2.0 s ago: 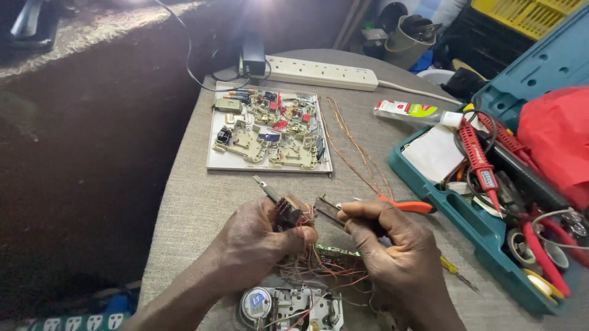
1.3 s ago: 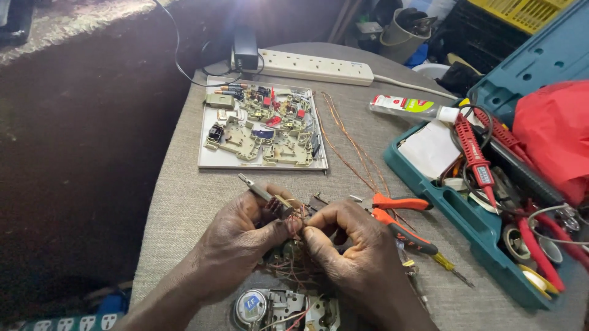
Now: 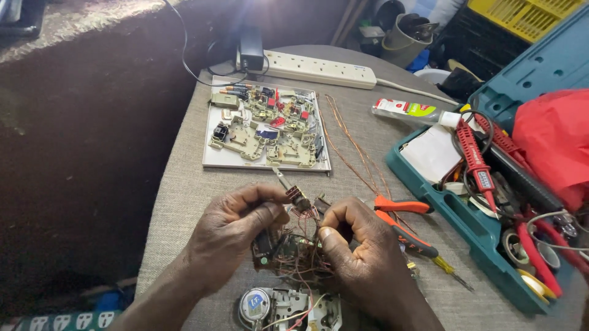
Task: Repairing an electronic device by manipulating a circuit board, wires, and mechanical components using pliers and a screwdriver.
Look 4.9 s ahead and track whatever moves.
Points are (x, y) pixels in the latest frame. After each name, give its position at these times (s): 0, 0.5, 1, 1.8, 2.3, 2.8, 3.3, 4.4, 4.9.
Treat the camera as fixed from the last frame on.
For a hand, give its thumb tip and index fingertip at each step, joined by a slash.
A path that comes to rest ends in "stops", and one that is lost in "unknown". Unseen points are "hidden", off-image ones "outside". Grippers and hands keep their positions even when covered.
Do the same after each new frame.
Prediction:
rotary potentiometer with metal shaft: (295, 195) (299, 197) (292, 196) (272, 203) (276, 200) (281, 199) (280, 202) (294, 206) (295, 202)
circuit board with tangled wires: (308, 255) (300, 245) (300, 246) (299, 256) (301, 256) (329, 259) (309, 262) (322, 258) (318, 261)
left hand: (279, 209)/(290, 203) (219, 189)/(233, 157) (277, 197)/(263, 236) (291, 227)/(289, 211) (299, 221)/(293, 210) (298, 222)/(293, 217) (302, 227)/(294, 217) (310, 237)/(310, 218) (309, 234)/(307, 219)
right hand: (326, 233)/(329, 240) (328, 232)/(329, 238) (321, 233)/(322, 239) (312, 237)/(309, 232) (311, 236)/(308, 216) (342, 216)/(332, 200) (317, 236)/(309, 232) (333, 235)/(327, 224) (331, 234)/(327, 234)

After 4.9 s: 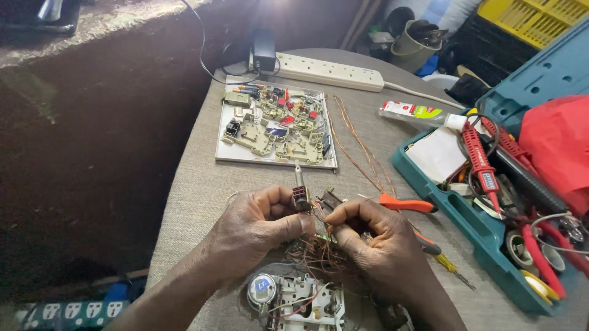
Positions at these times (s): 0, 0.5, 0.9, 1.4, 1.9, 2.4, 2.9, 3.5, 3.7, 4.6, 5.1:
rotary potentiometer with metal shaft: (300, 194) (298, 200) (308, 195) (312, 196) (371, 239) (375, 257) (384, 248) (370, 236) (374, 237) (374, 244) (371, 246)
circuit board with tangled wires: (320, 252) (319, 253) (319, 259) (320, 257) (347, 268) (326, 248) (348, 259) (352, 258) (352, 259) (354, 273) (360, 284)
left hand: (313, 225)/(311, 211) (312, 227)/(307, 216) (314, 223)/(318, 221) (310, 222)/(318, 217) (339, 245)/(334, 248) (333, 261)/(326, 262) (339, 236)/(337, 241) (337, 252)/(335, 251) (350, 239)/(336, 234) (354, 234)/(348, 237) (349, 242)/(343, 235)
right hand: (334, 227)/(330, 227) (334, 229)/(332, 224) (321, 234)/(321, 199) (330, 228)/(322, 215) (370, 247)/(365, 225) (374, 272)/(384, 251) (382, 267)/(394, 255) (368, 252)/(381, 245) (373, 252)/(386, 244) (365, 254)/(376, 241) (365, 264)/(373, 250)

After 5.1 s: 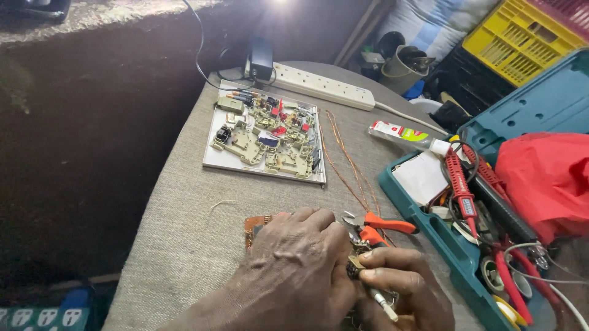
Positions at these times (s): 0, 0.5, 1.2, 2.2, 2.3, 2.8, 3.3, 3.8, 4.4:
rotary potentiometer with metal shaft: (363, 273) (367, 267) (366, 265) (373, 264) (377, 259) (377, 251) (362, 241) (341, 229) (338, 216)
circuit board with tangled wires: (350, 313) (343, 294) (343, 301) (344, 294) (338, 285) (346, 292) (348, 282) (335, 277) (327, 274)
orange-handled cutting pliers: (374, 227) (374, 227) (374, 227) (374, 227) (374, 227) (374, 227) (374, 227) (374, 227) (399, 213)
left hand: (340, 268)/(335, 260) (328, 254)/(331, 262) (339, 264)/(345, 271) (332, 247)/(345, 247) (321, 242)/(344, 234) (337, 256)/(346, 244) (338, 245)/(332, 248) (330, 234)/(322, 239) (309, 231)/(322, 237)
right hand: (356, 291)/(364, 278) (370, 276)/(372, 261) (366, 277)/(373, 261) (380, 271)/(377, 255) (386, 270)/(381, 251) (385, 263)/(388, 246) (398, 253)/(395, 237) (416, 277)/(418, 258) (415, 233)/(418, 220)

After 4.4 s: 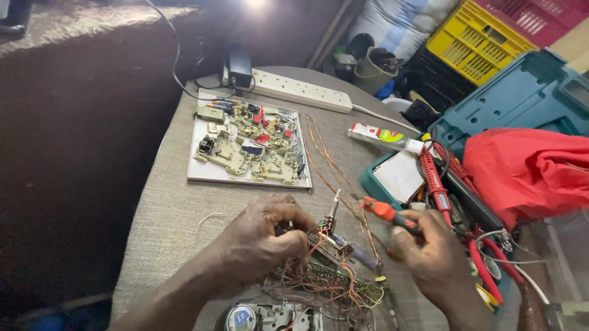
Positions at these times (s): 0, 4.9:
circuit board with tangled wires: (322, 278) (310, 279)
left hand: (303, 238)/(314, 242) (314, 240)/(309, 247)

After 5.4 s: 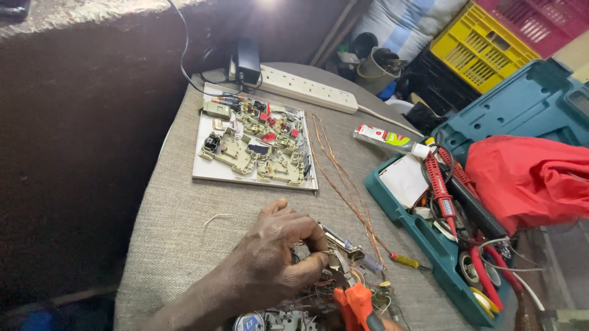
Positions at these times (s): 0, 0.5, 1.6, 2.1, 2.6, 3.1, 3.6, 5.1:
rotary potentiometer with metal shaft: (329, 253) hidden (336, 240) (334, 245) (357, 207) (357, 207) (371, 192) (359, 150)
circuit board with tangled wires: (318, 291) (322, 282) (321, 286) (318, 290) (321, 287) (321, 287) (321, 287) (349, 253)
orange-handled cutting pliers: hidden (395, 291) hidden (345, 296) (348, 300) (419, 291) (424, 275) hidden
left hand: (324, 260)/(319, 260) (308, 251)/(316, 241) (326, 260)/(342, 255) (318, 274)/(334, 261) (320, 278)/(345, 233) (354, 215)/(349, 218) (339, 191)/(334, 197) (337, 164)/(339, 159)

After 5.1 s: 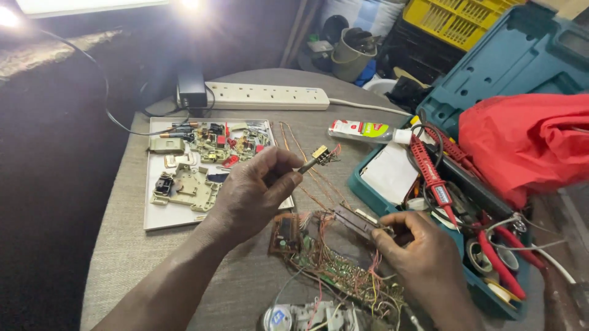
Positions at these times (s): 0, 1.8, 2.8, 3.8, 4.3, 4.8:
rotary potentiometer with metal shaft: (319, 156) outside (390, 203) (359, 206) (363, 199) (357, 209)
circuit board with tangled wires: (336, 268) (353, 265) stops
left hand: (299, 176)/(301, 170) outside/(275, 316) (392, 221)/(388, 197) (357, 219)/(352, 206) (353, 217)/(352, 196) (357, 220)/(352, 205)

